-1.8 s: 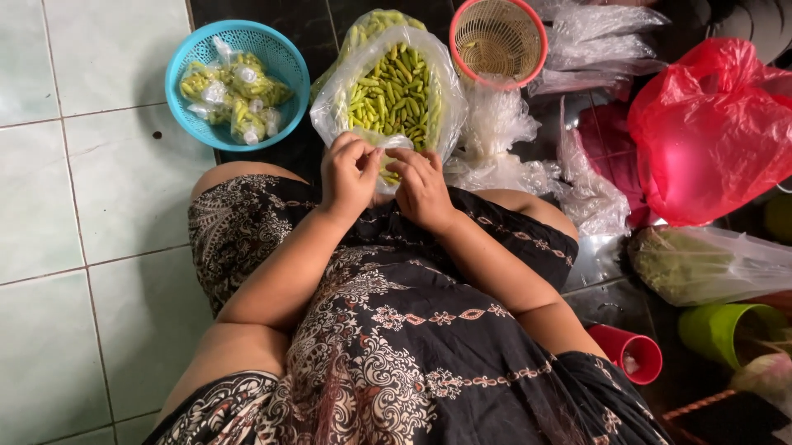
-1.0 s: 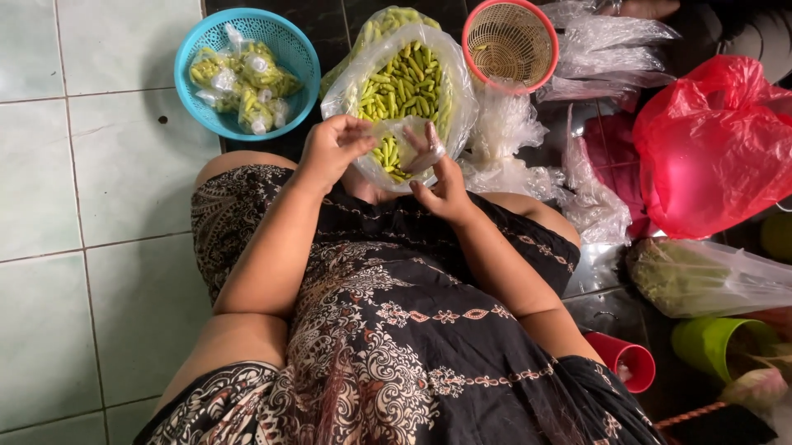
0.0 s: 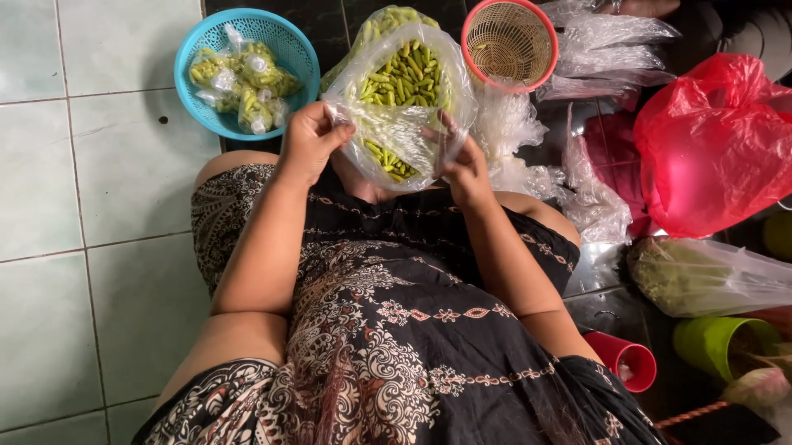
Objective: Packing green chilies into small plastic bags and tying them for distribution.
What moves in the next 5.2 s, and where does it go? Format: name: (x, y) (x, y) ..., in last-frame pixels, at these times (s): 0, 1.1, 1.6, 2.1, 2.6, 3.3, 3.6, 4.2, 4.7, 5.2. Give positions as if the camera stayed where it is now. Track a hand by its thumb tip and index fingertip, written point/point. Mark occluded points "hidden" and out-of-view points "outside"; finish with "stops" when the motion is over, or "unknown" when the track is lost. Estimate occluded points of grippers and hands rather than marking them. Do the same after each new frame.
small clear plastic bag: (394, 133) (394, 122) (387, 140) (399, 161) (418, 150) (425, 106) (380, 76) (298, 56) (337, 93) (367, 96)
left hand: (357, 124)/(342, 122) (337, 125)/(329, 133) (337, 149)/(326, 151) (344, 162)/(330, 168) (350, 162)/(340, 158) (441, 135)/(431, 65) (395, 87)/(364, 42) (318, 69)/(300, 22) (351, 112)/(349, 67) (386, 110)/(370, 57)
right hand: (442, 163)/(441, 117) (471, 137)/(456, 119) (455, 150)/(447, 123) (465, 179)/(457, 146) (500, 174)/(487, 135) (434, 113)/(430, 96) (425, 107)/(427, 84) (375, 161)/(376, 110) (387, 137)/(399, 93) (381, 146)/(392, 104)

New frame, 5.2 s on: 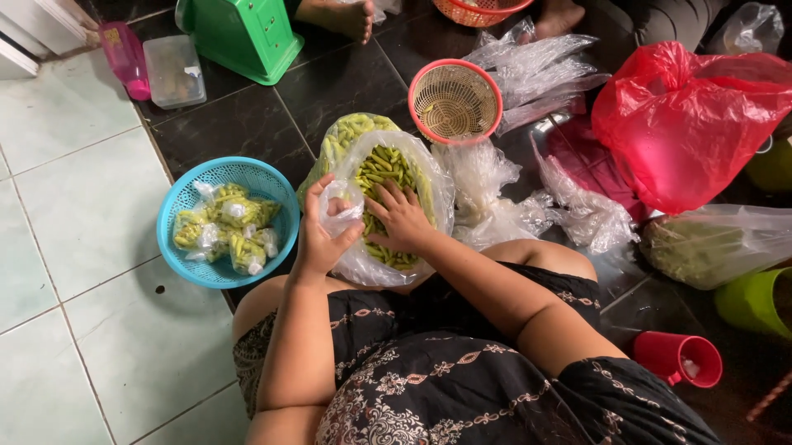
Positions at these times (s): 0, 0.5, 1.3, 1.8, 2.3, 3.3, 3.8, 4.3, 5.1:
small clear plastic bag: (343, 216) (352, 218) (356, 224) (357, 222) (362, 221) (363, 200) (378, 202) (377, 201) (309, 198)
handful of green chilies: hidden hidden hidden hidden (396, 228) (410, 185) (388, 170) (374, 185) hidden
left hand: (365, 222)/(334, 182) (364, 227)/(345, 186) (371, 226)/(352, 188) (383, 230)/(361, 192) (379, 228)/(361, 189) (377, 201)/(343, 175) (395, 207)/(363, 179) (395, 208)/(359, 176) (333, 190)/(283, 174)
right hand: (370, 240)/(367, 200) (383, 252)/(375, 210) (390, 245)/(380, 223) (391, 244)/(383, 226) (383, 239)/(385, 224) (407, 176)/(403, 174) (377, 157)/(383, 155) (374, 158)/(374, 163) (349, 195)/(348, 167)

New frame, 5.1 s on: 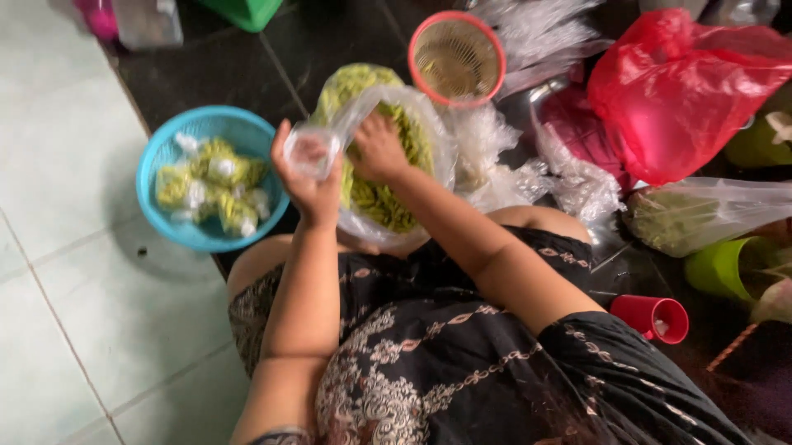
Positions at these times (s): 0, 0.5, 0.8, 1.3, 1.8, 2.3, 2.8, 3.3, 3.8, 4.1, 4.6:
small clear plastic bag: (312, 153) (309, 157) (315, 157) (325, 157) (328, 158) (338, 158) (351, 157) (377, 166) (368, 164) stops
handful of green chilies: hidden hidden hidden hidden hidden hidden (404, 149) (388, 125) (377, 140) (376, 142) (373, 147)
left hand: (337, 145)/(285, 125) (329, 149)/(281, 129) (335, 148)/(287, 127) (342, 150)/(299, 123) (343, 152)/(305, 126) (351, 154)/(316, 128) (368, 154)/(325, 127) (395, 164)/(355, 135) (391, 162)/(352, 126) (390, 164)/(351, 127) (380, 160)/(342, 123)
right hand: (348, 153)/(348, 123) (358, 214)/(351, 166) (370, 210)/(366, 183) (375, 204)/(367, 179) (377, 207)/(371, 180) (377, 206)/(370, 177) (392, 158)/(393, 138) (381, 142)/(373, 128) (375, 162)/(361, 137) (372, 161)/(359, 140) (367, 166)/(362, 152)

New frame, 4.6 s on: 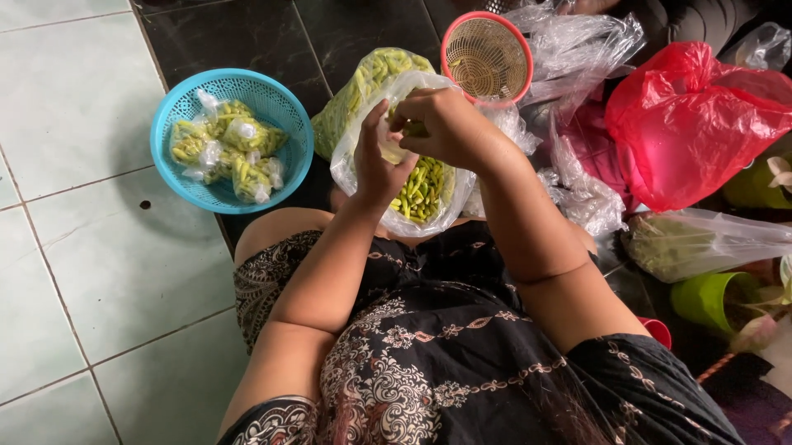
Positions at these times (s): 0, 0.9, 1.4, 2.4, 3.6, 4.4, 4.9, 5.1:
small clear plastic bag: (394, 143) (381, 127) (348, 123) (392, 134) (403, 132) (422, 144) (425, 136) (424, 143)
left hand: (410, 144)/(382, 100) (404, 127)/(362, 97) (371, 118)/(323, 86) (414, 143)/(377, 101) (412, 143)/(388, 104) (429, 108)/(426, 84) (402, 77)/(396, 82) (400, 75)/(395, 80)
right hand: (400, 147)/(397, 132) (419, 144)/(413, 136) (403, 210)/(393, 167) (433, 157)/(427, 145) (425, 125)/(416, 112) (455, 103)/(458, 103) (473, 86)/(505, 77) (458, 157)/(469, 82)

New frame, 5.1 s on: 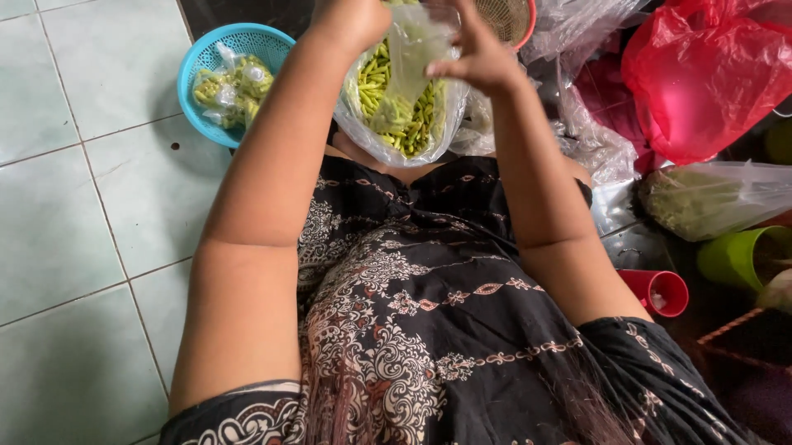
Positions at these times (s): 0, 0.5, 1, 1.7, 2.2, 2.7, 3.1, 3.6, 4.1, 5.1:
small clear plastic bag: (406, 72) (402, 63) (414, 90) (401, 117) (422, 124) (408, 87) (403, 90) (411, 79) (423, 107) (417, 120)
left hand: (379, 4)/(373, 7) (417, 95)/(383, 32) (424, 99)/(420, 121) (416, 115)/(414, 120) (449, 106)/(441, 110) (415, 25)/(408, 28) (399, 27)/(396, 29) (416, 64)/(419, 65) (426, 107)/(420, 97) (436, 143)/(415, 117)
right hand: (421, 64)/outside (400, 15)/(384, 20) (442, 74)/(459, 78) (472, 96)/(484, 89) (512, 37)/(497, 47) (389, 109)/(381, 123) (395, 87)/(385, 98) (426, 61)/(424, 76) (427, 81)/(431, 86) (413, 100)/(417, 93)

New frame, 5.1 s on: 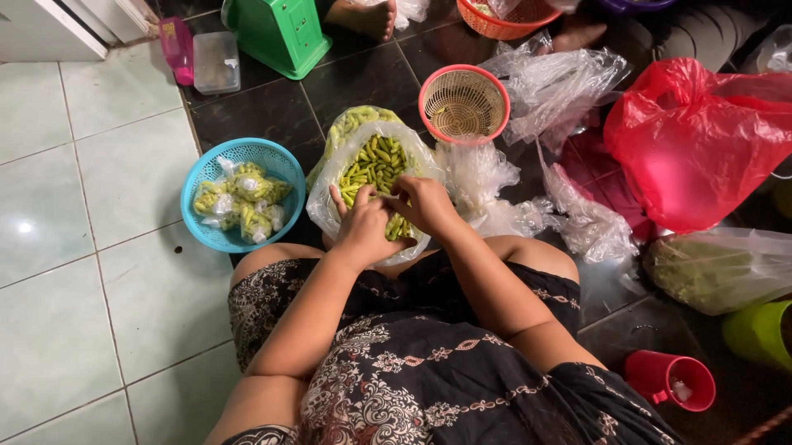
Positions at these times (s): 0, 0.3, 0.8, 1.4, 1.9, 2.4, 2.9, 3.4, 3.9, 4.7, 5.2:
small clear plastic bag: (396, 220) (398, 224) (402, 221) (398, 219) (390, 218) (392, 215) (382, 211) (373, 218) (370, 220) (379, 226) (379, 226)
left hand: (414, 242)/(395, 217) (416, 248)/(399, 215) (418, 246)/(396, 219) (398, 262)/(395, 210) (391, 263)/(389, 201) (400, 266)/(392, 197) (405, 243)/(386, 197) (389, 238)/(373, 207) (362, 214)/(363, 207) (377, 230)/(371, 207) (383, 237)/(377, 207)
right hand: (392, 202)/(395, 195) (397, 204)/(395, 195) (400, 193)/(397, 181) (399, 195)/(398, 186) (386, 194)/(380, 190) (390, 193)/(377, 192) (362, 221)/(366, 187) (360, 221)/(361, 195) (356, 226)/(361, 195) (363, 221)/(374, 212) (373, 216)/(379, 206)

